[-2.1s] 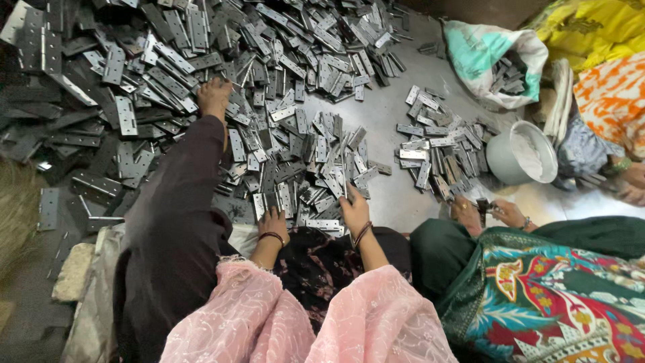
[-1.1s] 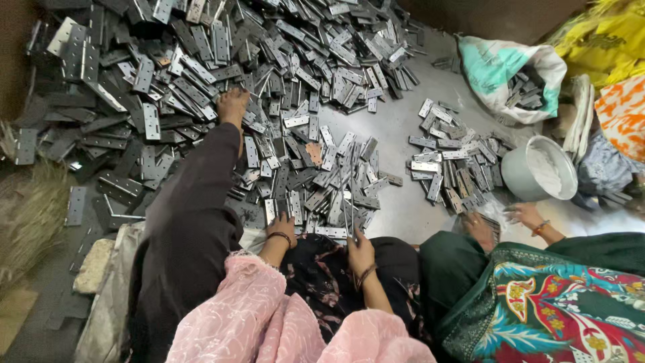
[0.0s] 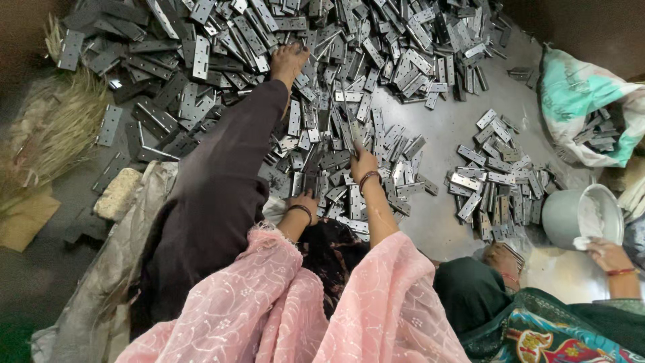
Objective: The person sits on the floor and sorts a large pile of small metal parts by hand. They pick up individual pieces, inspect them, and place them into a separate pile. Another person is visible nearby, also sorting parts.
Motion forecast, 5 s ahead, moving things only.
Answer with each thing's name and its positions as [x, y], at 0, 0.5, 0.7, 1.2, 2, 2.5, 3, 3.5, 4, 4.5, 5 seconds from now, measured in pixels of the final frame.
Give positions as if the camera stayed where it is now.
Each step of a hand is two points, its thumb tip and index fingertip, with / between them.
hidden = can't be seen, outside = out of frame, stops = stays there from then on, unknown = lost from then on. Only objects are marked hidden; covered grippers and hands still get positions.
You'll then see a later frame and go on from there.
long bent metal wire tool: [353, 129] [342, 192] [348, 211] [389, 166] [452, 81] [428, 103] [377, 174] [423, 134] [439, 71] [401, 156] [401, 182]
left hand: [317, 219]/[317, 196] [322, 221]/[320, 199] [321, 221]/[321, 198] [329, 220]/[319, 199] [327, 215]/[319, 204] [329, 218]/[318, 206] [326, 217]/[319, 207] [327, 219]/[320, 207] [324, 215]/[317, 206] [324, 216]/[320, 209] [327, 218]/[322, 209]
right hand: [352, 154]/[355, 141] [353, 240]/[356, 220] [360, 264]/[364, 244] [386, 210]/[395, 188] [445, 114]/[454, 103] [416, 142]/[428, 124] [375, 230]/[383, 204] [417, 175]/[427, 157] [432, 115]/[439, 95] [393, 205]/[402, 179] [392, 225]/[404, 206]

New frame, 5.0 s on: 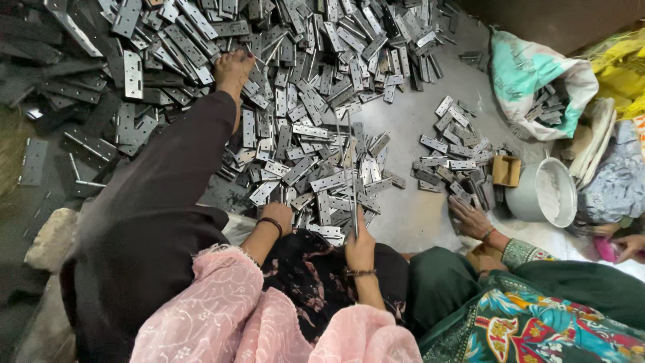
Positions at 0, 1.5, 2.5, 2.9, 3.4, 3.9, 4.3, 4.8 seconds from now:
long bent metal wire tool: [355, 184] [352, 181] [351, 73] [338, 88] [330, 176] [386, 218] [380, 170] [384, 157]
left hand: [290, 228]/[284, 219] [292, 226]/[285, 218] [293, 226]/[284, 218] [293, 226]/[285, 218] [293, 226]/[287, 219] [296, 227]/[287, 219] [307, 212]/[308, 203] [340, 208]/[345, 182]
right hand: [352, 228]/[361, 207] [352, 231]/[358, 205] [355, 118]/[358, 93] [341, 143]/[345, 115] [343, 242]/[346, 212] [386, 248]/[394, 229] [373, 222]/[377, 216] [377, 204]/[381, 197]

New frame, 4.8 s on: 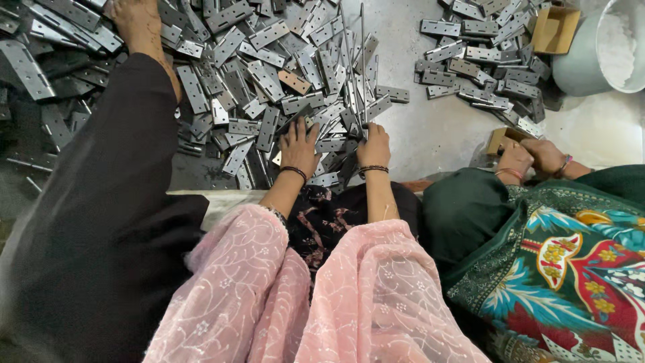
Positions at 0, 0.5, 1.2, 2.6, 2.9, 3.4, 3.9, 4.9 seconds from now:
long bent metal wire tool: [356, 77] [362, 83] [362, 91] stops
bunch of steel hinges: hidden hidden hidden [311, 140] [309, 142] [294, 149] [336, 128] [340, 126]
left hand: [318, 156]/[314, 124] [299, 159]/[298, 129] [280, 154]/[267, 136] [283, 149]/[271, 128] [274, 139]/[268, 117] [278, 156]/[269, 140] [317, 115]/[300, 101] [330, 145]/[319, 124]
right hand: [363, 138]/[366, 128] [367, 139]/[372, 131] [362, 138]/[367, 129] [311, 156]/[308, 133] [307, 160]/[299, 143] [297, 169]/[291, 160] [335, 134]/[344, 121] [343, 130]/[354, 117]

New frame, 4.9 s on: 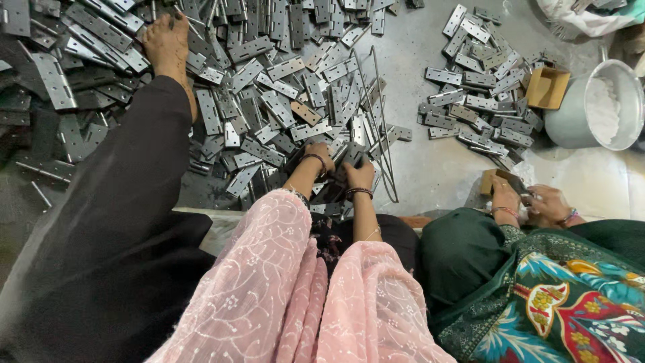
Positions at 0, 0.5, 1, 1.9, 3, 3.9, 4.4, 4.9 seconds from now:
bunch of steel hinges: [345, 154] [326, 160] [326, 161] [318, 168] [329, 159] [449, 110] [449, 120] [449, 120]
left hand: [333, 172]/[324, 150] [321, 178]/[313, 154] [320, 173]/[306, 141] [313, 177]/[302, 157] [327, 182]/[324, 158] [259, 166]/[257, 153] [251, 181]/[251, 168] [246, 188]/[248, 177]
right hand: [348, 160]/[359, 147] [333, 165]/[342, 146] [327, 175]/[340, 150] [321, 182]/[325, 159] [345, 169]/[340, 154] [461, 131]/[450, 105] [359, 153]/[350, 147] [323, 185]/[328, 174]

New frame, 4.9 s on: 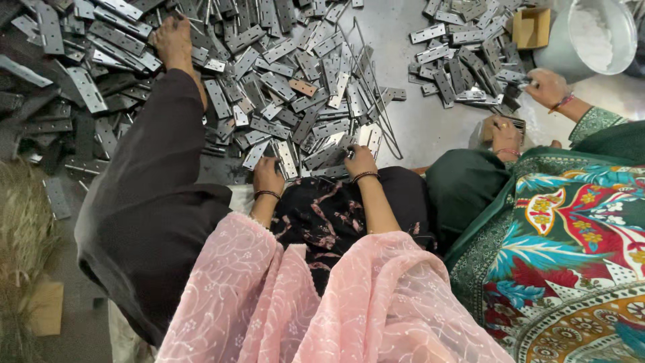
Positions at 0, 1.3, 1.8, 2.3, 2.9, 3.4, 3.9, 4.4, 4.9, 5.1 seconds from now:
bunch of steel hinges: [348, 153] [341, 150] [322, 159] [317, 159] [330, 138] [328, 143] [352, 142] [357, 146] [338, 150] [343, 153]
left hand: [277, 171]/[278, 161] [285, 176]/[286, 148] [286, 181]/[284, 155] [283, 176]/[282, 160] [261, 165]/[258, 154] [263, 164]/[256, 150] [263, 158]/[258, 146] [280, 169]/[269, 162] [288, 159]/[281, 144] [271, 174]/[250, 160]
right hand: [347, 158]/[350, 148] [338, 151]/[338, 141] [326, 170]/[324, 146] [322, 169]/[324, 155] [337, 147]/[333, 130] [332, 157]/[332, 139] [349, 154]/[358, 140] [352, 158]/[365, 151] [344, 158]/[344, 147] [349, 156]/[352, 145]

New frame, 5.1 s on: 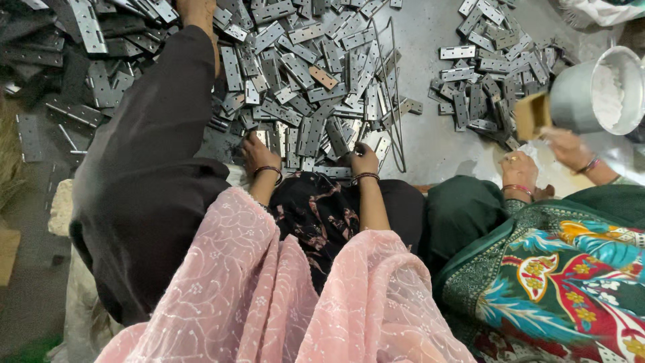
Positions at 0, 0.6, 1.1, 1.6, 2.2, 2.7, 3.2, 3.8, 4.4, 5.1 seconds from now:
bunch of steel hinges: [348, 147] [358, 155] [356, 155] [360, 154] [357, 132] [357, 137] [345, 135] [334, 128] [322, 137] [325, 136]
left hand: [272, 152]/[254, 133] [271, 155]/[264, 145] [272, 152]/[257, 136] [271, 148]/[265, 138] [319, 138]/[306, 118] [331, 129]/[332, 112] [335, 133]/[321, 116] [329, 144]/[315, 128] [316, 143]/[319, 123] [312, 140]/[319, 121]
right hand: [354, 152]/[358, 142] [355, 158]/[372, 147] [354, 160]/[368, 149] [357, 155]/[364, 150] [347, 138]/[359, 121] [346, 141]/[365, 127] [338, 136]/[347, 130] [331, 142]/[338, 126] [325, 151]/[332, 122] [326, 145]/[333, 128]

